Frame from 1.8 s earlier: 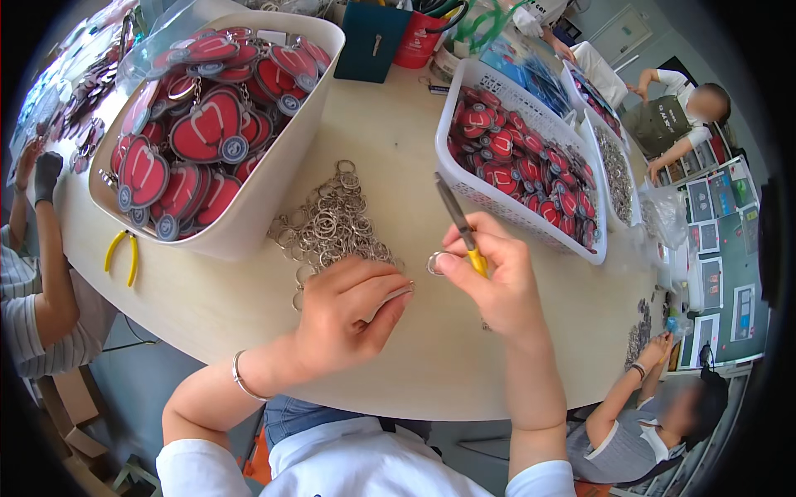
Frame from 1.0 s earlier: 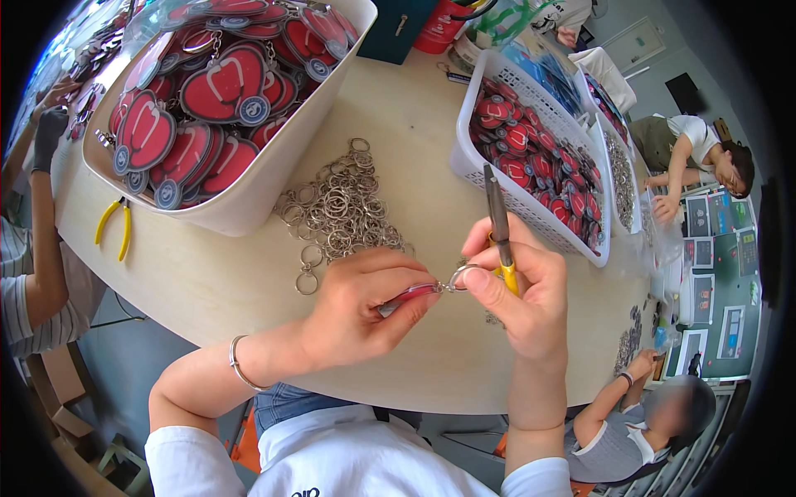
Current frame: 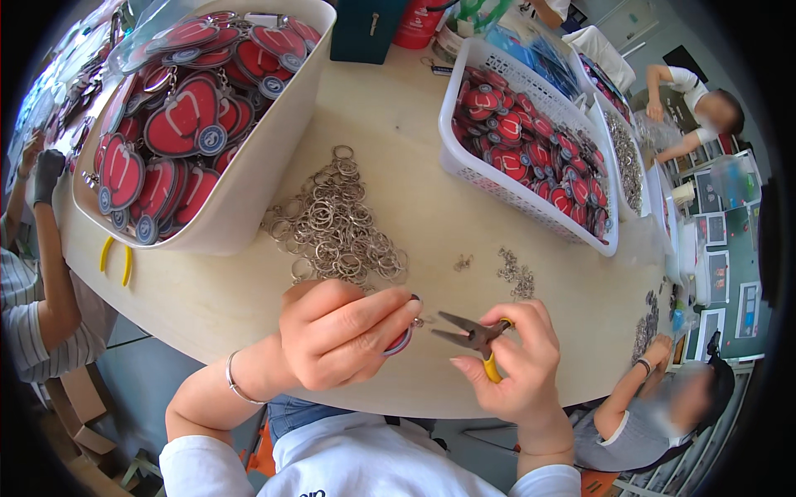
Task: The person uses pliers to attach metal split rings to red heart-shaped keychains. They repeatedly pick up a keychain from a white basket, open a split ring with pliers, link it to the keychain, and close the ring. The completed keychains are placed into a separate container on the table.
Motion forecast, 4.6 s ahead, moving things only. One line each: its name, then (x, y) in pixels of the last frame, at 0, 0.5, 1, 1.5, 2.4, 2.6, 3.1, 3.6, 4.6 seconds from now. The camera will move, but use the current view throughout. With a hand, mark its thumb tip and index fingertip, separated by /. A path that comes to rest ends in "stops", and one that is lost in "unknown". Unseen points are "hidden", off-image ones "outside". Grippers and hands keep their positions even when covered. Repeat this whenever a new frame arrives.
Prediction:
yellow-handled pliers: (479, 338) (472, 350) (468, 365) (469, 369) (421, 364) (428, 371) (444, 382) (464, 374) (461, 369)
red heart-shaped charm: (397, 340) (396, 352) (395, 352) (397, 354) (366, 351) (374, 357) (394, 349) (398, 361) (404, 340)
metal split ring with chain: (418, 323) (418, 338) (416, 345) (418, 351) hidden hidden hidden (416, 364) hidden
left hand: (375, 328)/(410, 304) (374, 335)/(414, 318) (369, 346)/(415, 324) (387, 338)/(416, 325) (375, 344)/(391, 335) (383, 350)/(406, 339) (363, 354)/(414, 344) (372, 357)/(421, 343) (389, 353)/(419, 342)
right hand: (452, 361)/(486, 354) (453, 365)/(482, 361) (455, 377)/(481, 375) (456, 374)/(474, 371) (419, 382)/(451, 386) (418, 386)/(452, 390) (429, 388)/(453, 391) (441, 383)/(459, 369) (448, 378)/(467, 375)

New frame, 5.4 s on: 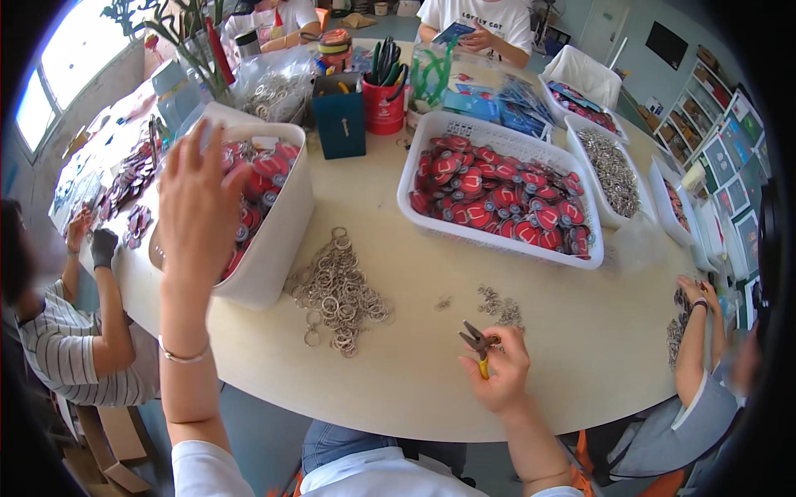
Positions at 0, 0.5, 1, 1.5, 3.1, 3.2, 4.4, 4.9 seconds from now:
yellow-handled pliers: (480, 345) (481, 342) (466, 287) (461, 276) (466, 304) (466, 305) (467, 337) (445, 284)
red heart-shaped charm: hidden hidden (402, 275) (414, 313) (418, 328) (418, 329) (422, 349) (400, 353)
left hand: (245, 162)/(226, 131) (428, 168)/(427, 164) (412, 282)/(409, 262) (419, 313)/(419, 294) (435, 338)/(427, 318) (434, 339)/(427, 320) (422, 348)/(432, 332) (395, 355)/(402, 340)
right hand: (460, 359)/(480, 360) (466, 352)/(480, 350) (463, 308)/(468, 302) (458, 301)/(463, 294) (442, 332)/(446, 330) (442, 331)/(446, 330) (444, 343)/(453, 339) (418, 313)/(427, 306)

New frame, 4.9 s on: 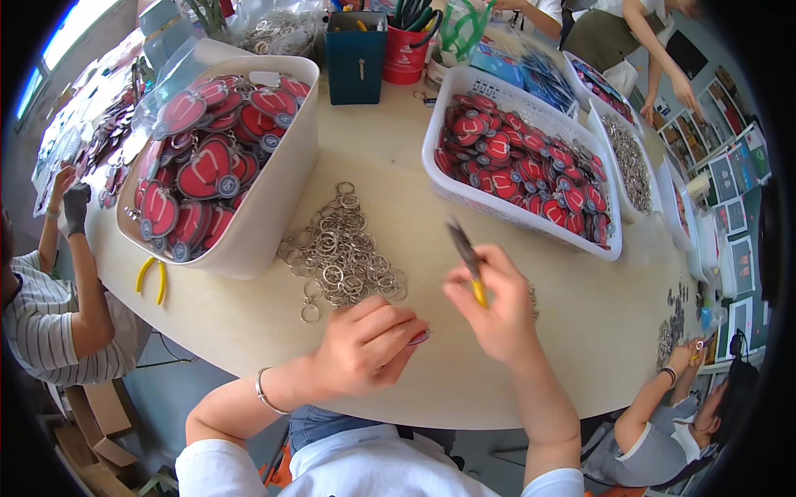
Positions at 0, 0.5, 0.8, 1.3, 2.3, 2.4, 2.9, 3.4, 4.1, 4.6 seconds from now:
yellow-handled pliers: (471, 261) (392, 205) (452, 241) (453, 280) (461, 286) (461, 287) (461, 280) (459, 282) (467, 287) (460, 365)
red heart-shaped charm: (417, 338) (396, 315) (395, 314) (402, 324) (405, 325) (406, 326) (407, 331) (404, 331) (401, 338) (379, 366)
metal split ring with chain: hidden hidden (432, 274) (443, 329) (450, 336) (450, 338) (450, 334) (448, 336) (453, 341) (402, 353)
left hand: (409, 339)/(421, 325) (404, 319)/(406, 309) (407, 319)/(411, 309) (411, 328)/(414, 320) (413, 331)/(416, 323) (413, 332)/(416, 323) (417, 337)/(418, 326) (415, 337)/(416, 326) (408, 337)/(412, 328) (370, 352)/(393, 338)
right hand: (438, 292)/(448, 284) (384, 237)/(394, 231) (429, 279)/(435, 271) (429, 331)/(440, 318) (436, 341)/(444, 326) (436, 342)/(444, 327) (435, 338)/(444, 323) (433, 342)/(443, 324) (438, 346)/(449, 328) (429, 392)/(469, 376)

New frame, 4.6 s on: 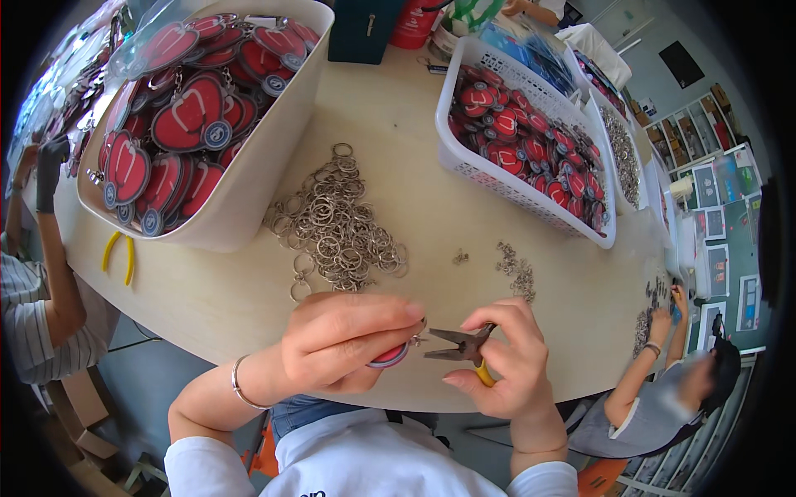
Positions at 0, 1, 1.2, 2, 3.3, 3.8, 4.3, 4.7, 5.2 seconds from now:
yellow-handled pliers: (470, 348) (442, 370) (445, 372) (494, 323) (540, 285) (469, 222) (464, 218) (458, 246) (450, 253)
red heart-shaped charm: hidden hidden hidden hidden hidden (465, 178) (414, 267) (422, 278) (414, 281)
left hand: (377, 337)/(408, 321) (388, 342)/(391, 340) (385, 345)/(391, 341) (306, 218)/(318, 189) (478, 130)/(490, 128) (454, 161)/(458, 130) (419, 262)/(423, 245) (433, 280)/(437, 253) (438, 295)/(437, 266)
right hand: (438, 378)/(478, 359) (425, 379)/(458, 380) (434, 378)/(461, 379) (462, 350)/(478, 342) (521, 309)/(506, 309) (464, 249)/(469, 242) (461, 246)/(467, 239) (447, 280)/(453, 271) (444, 282)/(457, 273)

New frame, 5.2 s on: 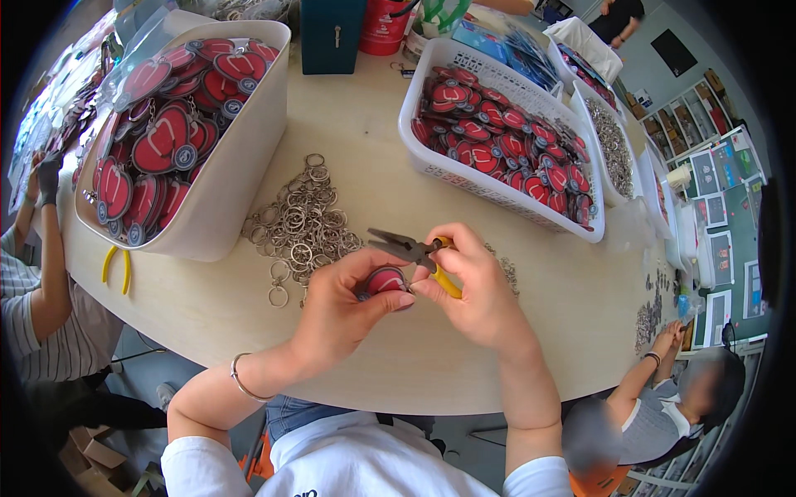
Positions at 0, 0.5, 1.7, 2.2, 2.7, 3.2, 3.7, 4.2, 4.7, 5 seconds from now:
yellow-handled pliers: (420, 255) (416, 269) (437, 251) (430, 269) (340, 181) (342, 192) (442, 204) (438, 227) (453, 225) (459, 226)
red heart-shaped charm: (384, 283) (389, 293) (401, 273) hidden hidden hidden (382, 290) (378, 304) stops
metal split ring with chain: hidden hidden hidden hidden hidden hidden (406, 257) (399, 290) (414, 285) (419, 286)
left hand: (408, 297)/(407, 269) (410, 295)/(397, 264) (397, 279)/(400, 266) (394, 290)/(399, 279) (373, 300)/(378, 287) (376, 297)/(381, 287) (380, 300)/(383, 285) (383, 308)/(384, 292) stops
right hand: (415, 284)/(429, 275) (421, 290)/(437, 281) (417, 273)/(431, 266) (415, 285)/(427, 279) (349, 200)/(348, 192) (352, 206)/(354, 195) (417, 252)/(420, 250) (411, 285)/(418, 281) (422, 286)/(428, 277) (428, 288)/(436, 279)

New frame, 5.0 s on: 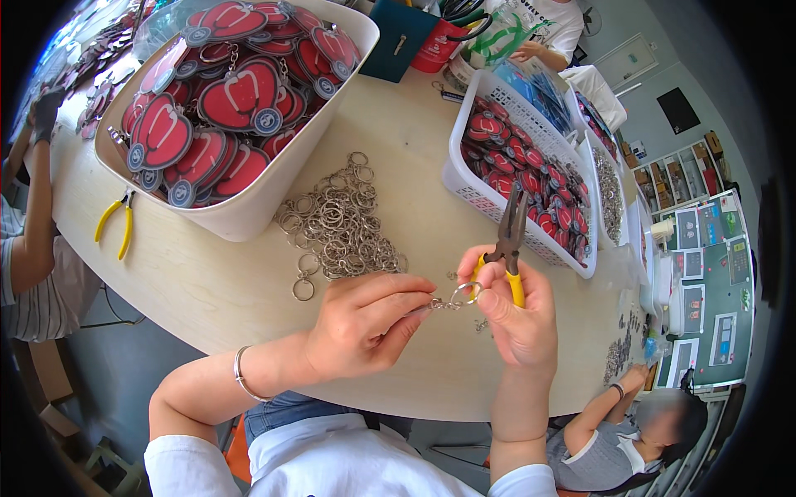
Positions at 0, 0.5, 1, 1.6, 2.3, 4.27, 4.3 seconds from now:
yellow-handled pliers: (507, 247) (462, 331) (448, 341) (445, 352) (449, 350) (501, 269) (492, 268)
metal split ring with chain: (464, 294) (423, 312) (418, 319) hidden hidden hidden hidden
left hand: (420, 312)/(424, 301) (398, 317)/(414, 299) (387, 325)/(412, 304) (385, 323)/(410, 309) (396, 317)/(407, 317) (506, 146)/(506, 141) (513, 144)/(513, 136)
right hand: (475, 297)/(478, 290) (435, 361)/(462, 344) (427, 364)/(457, 353) (429, 360)/(456, 361) (432, 359)/(456, 353) (490, 277)/(489, 278) (478, 281)/(482, 279)

